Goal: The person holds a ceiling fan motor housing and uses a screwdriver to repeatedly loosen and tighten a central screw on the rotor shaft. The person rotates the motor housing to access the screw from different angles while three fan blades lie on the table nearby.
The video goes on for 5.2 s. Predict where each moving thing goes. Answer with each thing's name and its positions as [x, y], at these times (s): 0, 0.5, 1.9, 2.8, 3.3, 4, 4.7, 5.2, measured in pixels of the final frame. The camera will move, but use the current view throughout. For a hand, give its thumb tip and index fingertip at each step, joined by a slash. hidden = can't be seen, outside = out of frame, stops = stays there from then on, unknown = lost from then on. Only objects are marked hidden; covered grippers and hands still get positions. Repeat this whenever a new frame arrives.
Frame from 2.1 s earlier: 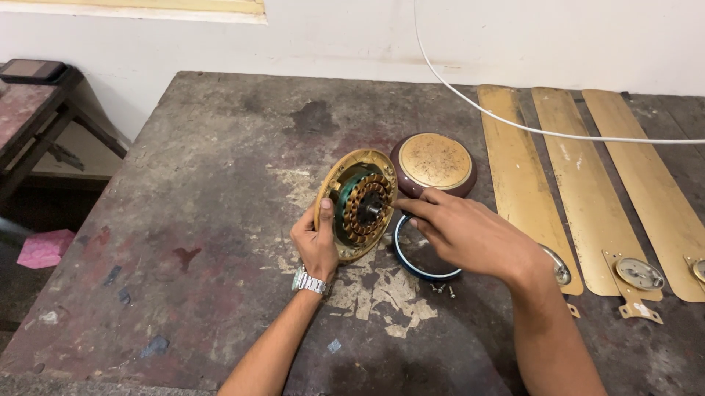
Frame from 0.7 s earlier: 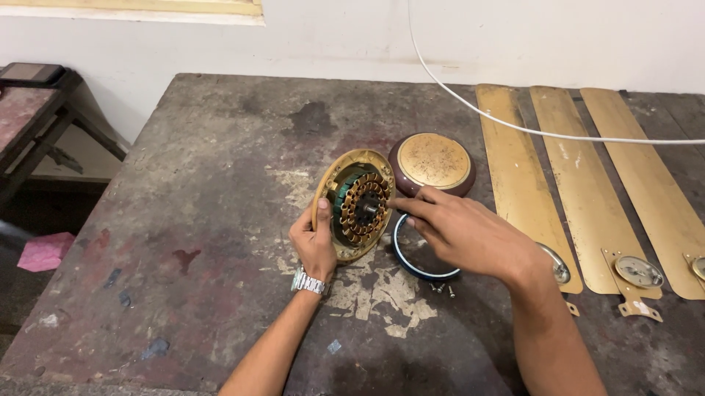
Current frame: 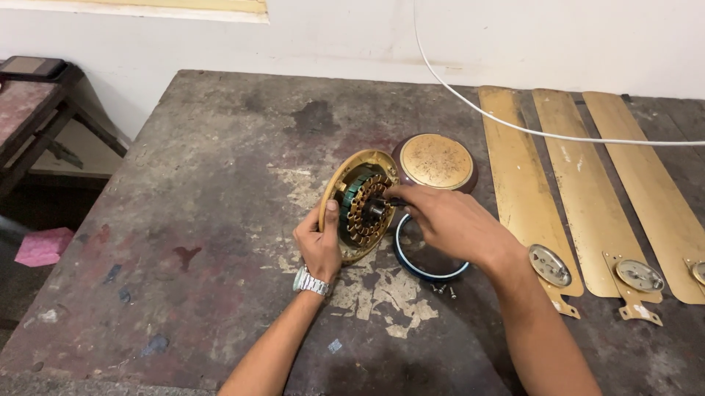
left hand: [332, 205]/[332, 196] [333, 205]/[335, 196] [354, 207]/[337, 196] stops
right hand: [417, 217]/[389, 191] [408, 219]/[395, 196] [385, 211]/[402, 203] [402, 224]/[392, 198] [398, 222]/[400, 202] [392, 218]/[400, 219] [407, 221]/[397, 198] [401, 220]/[401, 197]

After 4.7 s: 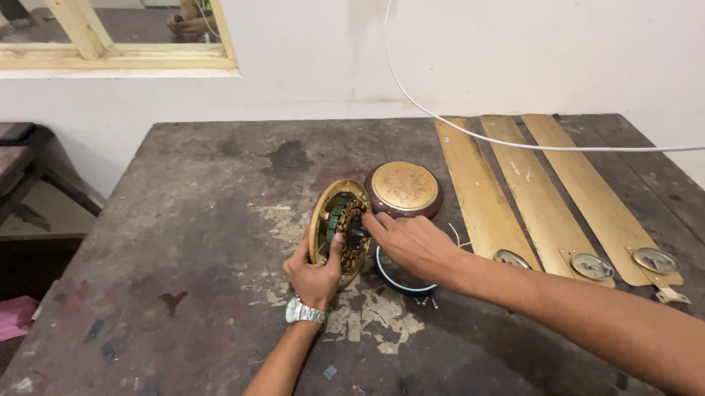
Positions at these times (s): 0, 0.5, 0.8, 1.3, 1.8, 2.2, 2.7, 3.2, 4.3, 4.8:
dark-handled screwdriver: hidden hidden hidden hidden hidden hidden [369, 230] [369, 229] [392, 226] [395, 217]
right hand: [387, 239]/[376, 219] [381, 239]/[380, 218] [376, 244]/[376, 223] [373, 247]/[375, 223] [378, 243]/[374, 223] [371, 247]/[369, 224] [360, 235]/[372, 217] [362, 236]/[377, 219] [374, 227]/[387, 222] [380, 223]/[392, 210]

